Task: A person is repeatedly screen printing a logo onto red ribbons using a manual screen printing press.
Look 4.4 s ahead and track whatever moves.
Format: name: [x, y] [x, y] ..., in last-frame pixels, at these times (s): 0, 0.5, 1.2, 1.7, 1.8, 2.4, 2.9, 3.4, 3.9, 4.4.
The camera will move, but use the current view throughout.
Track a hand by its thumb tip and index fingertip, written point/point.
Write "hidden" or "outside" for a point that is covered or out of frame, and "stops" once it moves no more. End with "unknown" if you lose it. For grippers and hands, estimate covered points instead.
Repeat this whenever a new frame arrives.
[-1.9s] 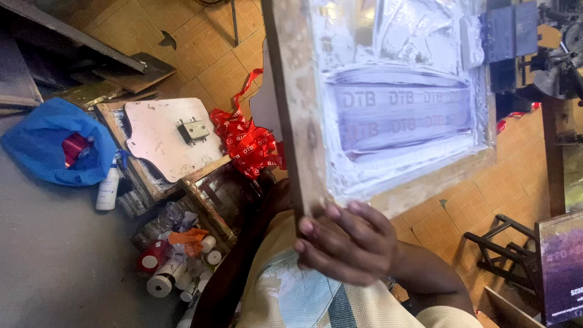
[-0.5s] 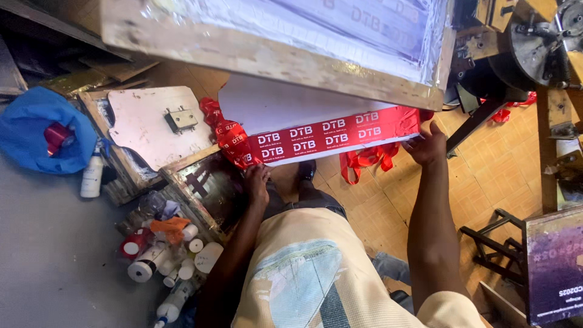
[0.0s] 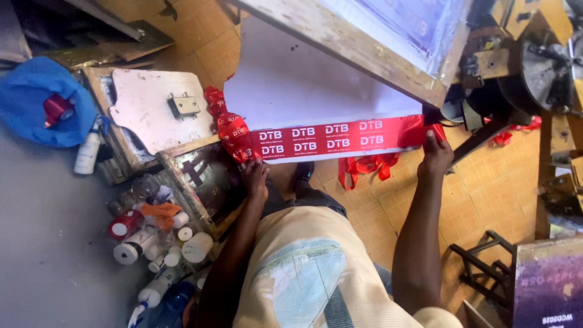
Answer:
red satin ribbon: [342, 145] [374, 157] [303, 150] [293, 151] [293, 148] [291, 150] [286, 152] [296, 149] [337, 147] [342, 149]
left hand: [259, 158]/[257, 158] [256, 151]/[255, 150] [164, 171]/[164, 170] [148, 166]/[150, 170] [144, 168]/[147, 169] [148, 166]/[145, 165] [146, 165]/[146, 164] [150, 169]/[151, 165] [266, 163]/[261, 152] [241, 145]/[252, 153]
right hand: [430, 130]/[433, 132] [483, 155]/[486, 137] [418, 145]/[423, 140] [424, 141]/[426, 143] [425, 141]/[427, 143] [426, 135]/[429, 146] [421, 134]/[426, 147] [425, 142]/[429, 145] [316, 167]/[314, 155] [420, 143]/[430, 137]

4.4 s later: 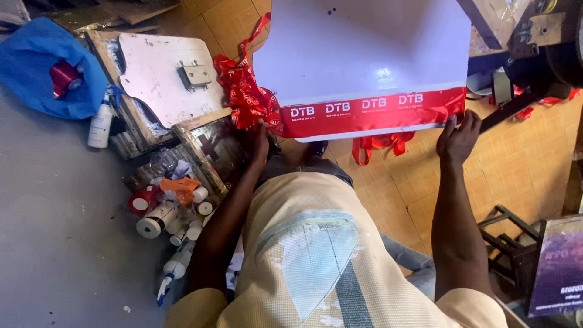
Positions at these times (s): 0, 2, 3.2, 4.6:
red satin ribbon: [372, 104] [350, 106] [312, 113] [344, 111]
left hand: [260, 118]/[270, 126] [196, 126]/[195, 125] [164, 145]/[158, 140] [226, 125]/[220, 120]
right hand: [454, 115]/[464, 109] [483, 102]/[498, 96] [446, 119]/[458, 97] [431, 98]/[444, 101]

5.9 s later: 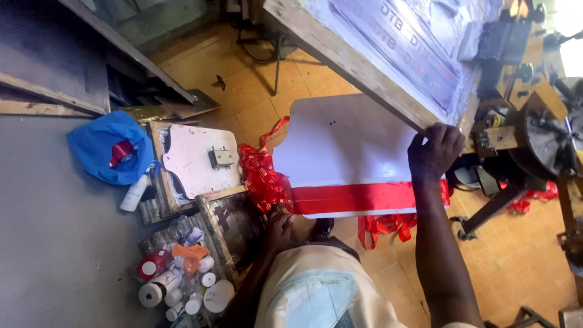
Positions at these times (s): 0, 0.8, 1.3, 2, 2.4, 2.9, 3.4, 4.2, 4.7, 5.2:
wooden screen printing frame: [401, 46] [371, 118] [337, 165] [345, 164] [350, 162] [348, 157] [354, 154] [352, 157] [350, 153] [343, 154]
dark-handled squeegee: [496, 42] [496, 42] [452, 136] [419, 165] [381, 188] [415, 184] [291, 178] [384, 192] [272, 187] [428, 186]
left hand: [294, 218]/[295, 217] [236, 199]/[248, 203] [258, 225]/[261, 231] [270, 218]/[269, 215] [278, 203]/[277, 204] [274, 197]/[274, 200] [280, 200]/[281, 204] [277, 199]/[272, 191] [290, 203]/[286, 196] [278, 195]/[279, 203]
right hand: [422, 133]/[431, 134] [345, 229]/[350, 221] [440, 155]/[449, 156] [422, 169]/[427, 167] [390, 199]/[397, 185] [426, 191]/[435, 189] [294, 188]/[308, 185] [388, 200]/[402, 197] [289, 205]/[295, 196] [428, 187]/[439, 187]

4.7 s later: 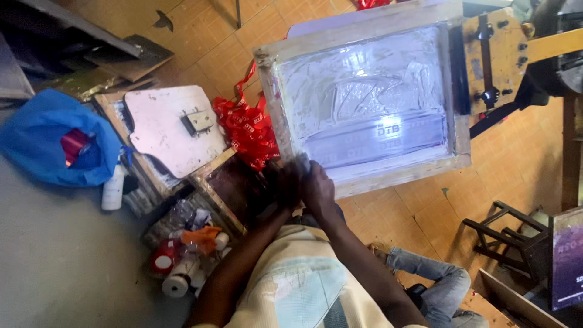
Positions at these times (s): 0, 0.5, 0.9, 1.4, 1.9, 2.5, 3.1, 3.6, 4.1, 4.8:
wooden screen printing frame: [363, 102] [361, 107] [363, 104] [363, 105] [365, 109] [435, 111] [466, 114] outside stops
dark-handled squeegee: [299, 169] [450, 127] [353, 146] [358, 137] [447, 81] outside outside outside hidden hidden
red satin ribbon: hidden hidden hidden hidden hidden hidden [329, 168] [357, 159] [383, 152] [390, 151]
left hand: [301, 168]/[295, 162] [291, 166]/[291, 172] [291, 166]/[292, 173] [291, 167]/[291, 173] [289, 171]/[287, 170] [302, 195]/[304, 191] [324, 178]/[325, 178] [316, 175]/[317, 175] [317, 177]/[313, 177] [314, 169]/[313, 172]
right hand: [309, 176]/[312, 165] [448, 128]/[460, 125] [362, 154]/[365, 150] [359, 143]/[363, 136] [449, 79]/[466, 70] [345, 281]/[337, 276] [411, 282]/[405, 297] [383, 182]/[390, 181] [477, 132]/[463, 142] [480, 131]/[484, 138]

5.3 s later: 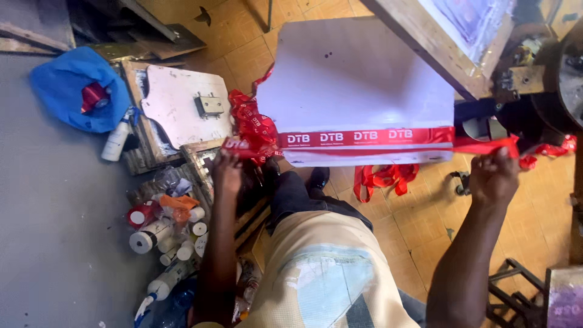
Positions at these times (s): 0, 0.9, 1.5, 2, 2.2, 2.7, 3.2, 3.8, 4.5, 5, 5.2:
red satin ribbon: [369, 150] [312, 159] [312, 159] [311, 159] [309, 160] [307, 161] [305, 165] [352, 165] [360, 167] stops
red satin ribbon: [364, 137] [364, 137] [364, 137] [364, 137] [364, 137] [364, 137] [364, 137] [364, 137] [364, 137] [365, 148] [370, 150]
left hand: [231, 152]/[228, 148] [174, 171]/[178, 174] [178, 173]/[179, 174] [174, 172]/[180, 177] [181, 170]/[186, 168] [186, 174]/[184, 177] [190, 175]/[191, 178] [251, 164]/[234, 161] [266, 146]/[277, 156] [266, 155]/[273, 164] [278, 162]/[279, 163]
right hand: [503, 149]/[503, 148] [446, 153]/[450, 157] [447, 154]/[452, 159] [445, 153]/[451, 160] [449, 153]/[453, 162] [438, 160]/[447, 162] [444, 154]/[451, 164] [441, 161]/[457, 165] [449, 146]/[453, 145] [462, 140]/[446, 138] [466, 141]/[466, 141]

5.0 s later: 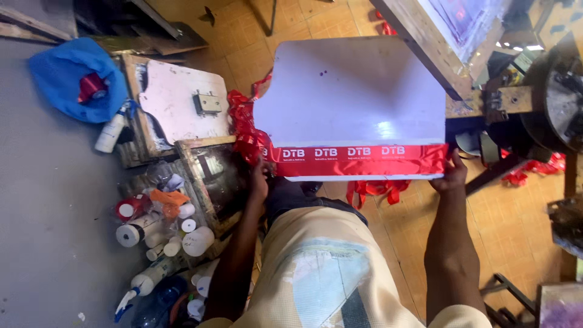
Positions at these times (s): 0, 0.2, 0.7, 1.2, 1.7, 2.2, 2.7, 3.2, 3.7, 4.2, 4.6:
red satin ribbon: [359, 152] [364, 154] [376, 157] [360, 157] [320, 160] [311, 160] [310, 161] [307, 162] [310, 162] [320, 160] [362, 159]
left hand: [261, 154]/[268, 163] [273, 163]/[274, 164] [278, 162]/[276, 169] [210, 159]/[208, 159] [170, 165]/[169, 171] [169, 165]/[167, 165] [170, 169]/[168, 166] [167, 166]/[167, 163] [174, 172]/[173, 178] [181, 170]/[180, 169] [318, 186]/[320, 167]
right hand: [455, 152]/[440, 148] [460, 152]/[460, 153] [472, 172]/[475, 163] [510, 162]/[510, 163] [456, 157]/[454, 161] [442, 165]/[447, 158] [441, 167]/[445, 159] [445, 160]/[448, 170] [442, 159]/[447, 163] [442, 158]/[455, 170] [317, 182]/[326, 163]

